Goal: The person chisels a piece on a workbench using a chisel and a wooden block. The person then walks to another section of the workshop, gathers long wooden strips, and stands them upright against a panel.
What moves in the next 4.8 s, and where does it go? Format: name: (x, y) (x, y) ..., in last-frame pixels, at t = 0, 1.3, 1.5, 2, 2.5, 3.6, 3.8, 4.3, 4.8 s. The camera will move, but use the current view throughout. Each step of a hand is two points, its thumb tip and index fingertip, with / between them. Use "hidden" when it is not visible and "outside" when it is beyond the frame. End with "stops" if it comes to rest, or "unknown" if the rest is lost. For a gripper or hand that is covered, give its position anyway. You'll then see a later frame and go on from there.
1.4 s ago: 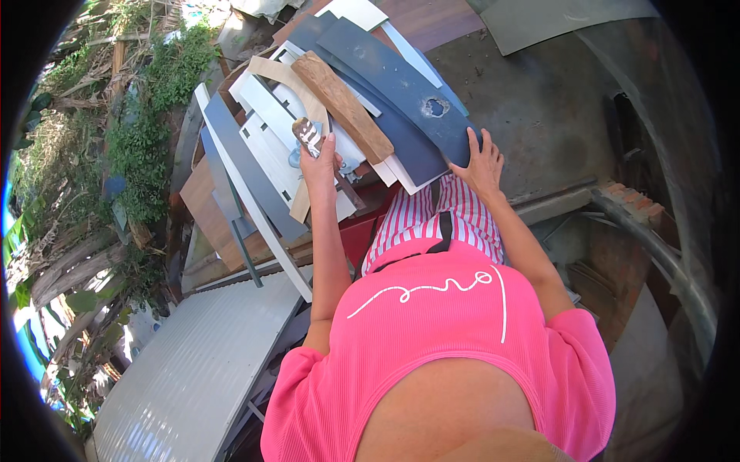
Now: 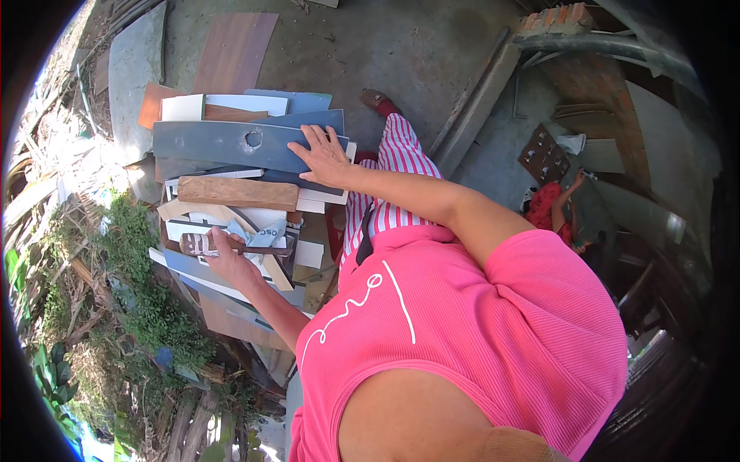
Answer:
wooden-handled chisel: (220, 245) (282, 227) (267, 177) (265, 175) (262, 185) stops
left hand: (214, 228)/(213, 231) (304, 218)/(285, 209) (308, 223)/(289, 215) (336, 203)/(319, 205) (333, 187)/(316, 187) (377, 209)/(387, 208) (372, 202)/(378, 199) (367, 186)/(370, 182) (374, 194)/(381, 192)
right hand: (302, 176)/(292, 144) (312, 196)/(317, 187) (297, 163)/(299, 154) (289, 164)/(279, 148) (305, 135)/(306, 129) (342, 80)/(363, 69) (267, 91)/(286, 78) (339, 82)/(352, 74) (371, 103)/(378, 93)

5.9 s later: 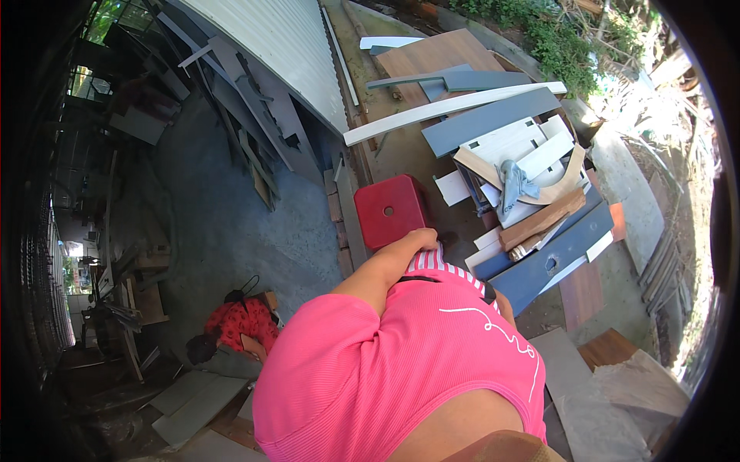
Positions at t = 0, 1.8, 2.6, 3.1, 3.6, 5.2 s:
left hand: (434, 248)/(428, 245) (444, 226)/(439, 228) (518, 138)/(511, 134) (580, 169)/(571, 151) (591, 232)/(592, 223) (587, 315)/(596, 313)

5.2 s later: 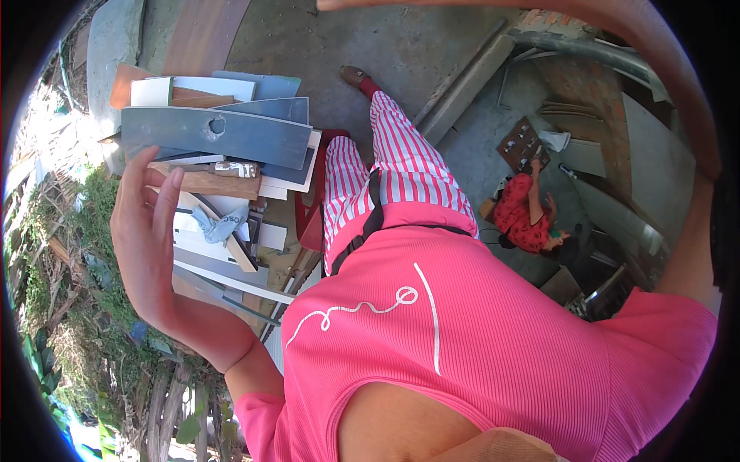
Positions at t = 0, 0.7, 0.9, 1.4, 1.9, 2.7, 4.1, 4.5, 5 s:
left hand: (176, 177)/(158, 155) (129, 168)/(106, 145) (214, 175)/(198, 145) (120, 120)/(116, 144) (124, 115)/(115, 145) (193, 71)/(176, 95) (87, 292)/(95, 319) (227, 334)/(234, 345) (239, 323)/(237, 332)
right hand: (386, 35)/(406, 10) outside (439, 86)/(431, 57) outside outside unknown

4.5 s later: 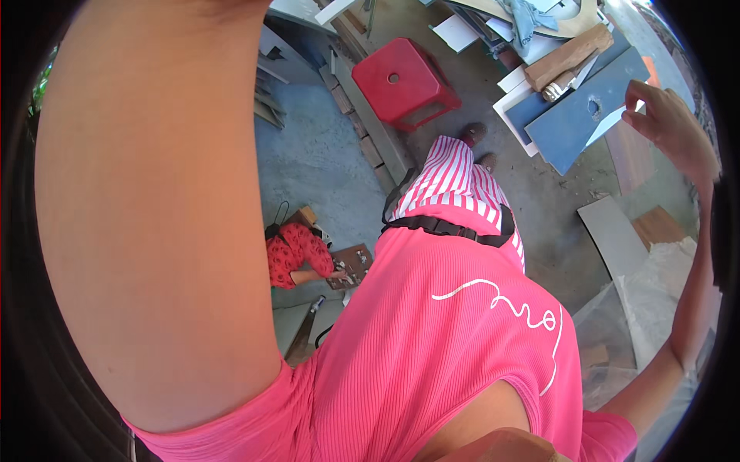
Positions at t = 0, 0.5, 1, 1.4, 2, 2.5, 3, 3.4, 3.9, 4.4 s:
left hand: (551, 0)/outside (536, 11)/outside (544, 38)/(524, 13) (531, 138)/(509, 99) (354, 119)/(350, 101) (273, 111)/(274, 98) (247, 123)/(249, 115) (237, 119)/(237, 116) (229, 132)/(227, 130) (205, 153)/(205, 152)
right hand: (631, 112)/(640, 105) (579, 136)/(585, 122) (578, 133)/(587, 126) (569, 146)/(576, 136) (377, 153)/(389, 151) (266, 151)/(273, 147) (253, 142)/(260, 140) (227, 150)/(232, 147) (207, 165)/(211, 163) (197, 166)/(200, 164)

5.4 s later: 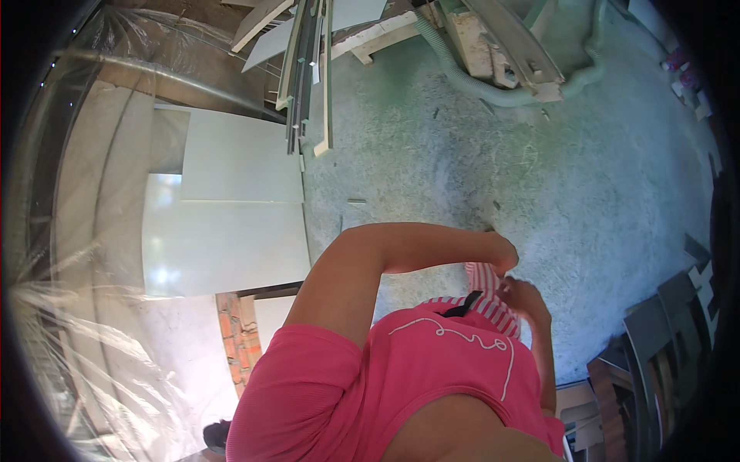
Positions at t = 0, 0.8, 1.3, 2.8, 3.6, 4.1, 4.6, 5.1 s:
small bundle of tan, green and black strips: (290, 58) (290, 58) (290, 58) (322, 33) (330, 37) (334, 36) (331, 38) (325, 39)
large bundle of long dark and tan strips: (311, 52) (311, 52) (301, 49) (350, 20) (385, 19) (399, 14) stops
left hand: (496, 277)/(493, 267) (271, 126)/(263, 119) (272, 101)/(283, 106) (335, 64)/(345, 73) (338, 60)/(353, 69) (337, 61)/(352, 70) (316, 68)/(331, 73) (293, 61)/(308, 65)
right hand: (498, 289)/(503, 290) (370, 172)/(379, 167) (343, 96)/(332, 110) (383, 74)/(377, 90) (427, 78)/(426, 90) (462, 49)/(465, 44) (336, 65)/(336, 39) (331, 71)/(331, 44)

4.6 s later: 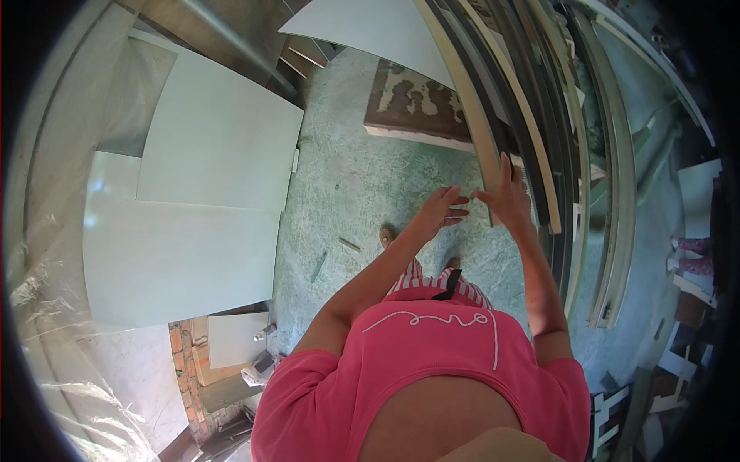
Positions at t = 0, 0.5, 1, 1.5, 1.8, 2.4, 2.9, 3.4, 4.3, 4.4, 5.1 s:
small bundle of tan, green and black strips: (474, 104) (457, 96) (455, 124) (428, 99) (313, 113) (190, 139) (165, 142) (160, 183) (174, 198) (174, 198) (199, 196)
left hand: (456, 185)/(460, 191) (419, 127)/(430, 137) (458, 98)/(459, 106) (416, 78)/(413, 83) (277, 86)/(272, 91) (213, 148)/(205, 158) (207, 166)/(199, 173) (158, 178)/(161, 185) (156, 198)/(161, 205) (155, 201)/(161, 207) (246, 196)/(247, 210)
right hand: (480, 194)/(506, 155) (479, 222)/(507, 179) (473, 310)/(505, 273) (489, 273)/(506, 237) (448, 243)/(456, 207) (154, 142)/(153, 93) (155, 163)/(157, 132) (179, 172)/(181, 181) (316, 175)/(321, 173) (329, 173)/(337, 171) (333, 176)/(343, 187)

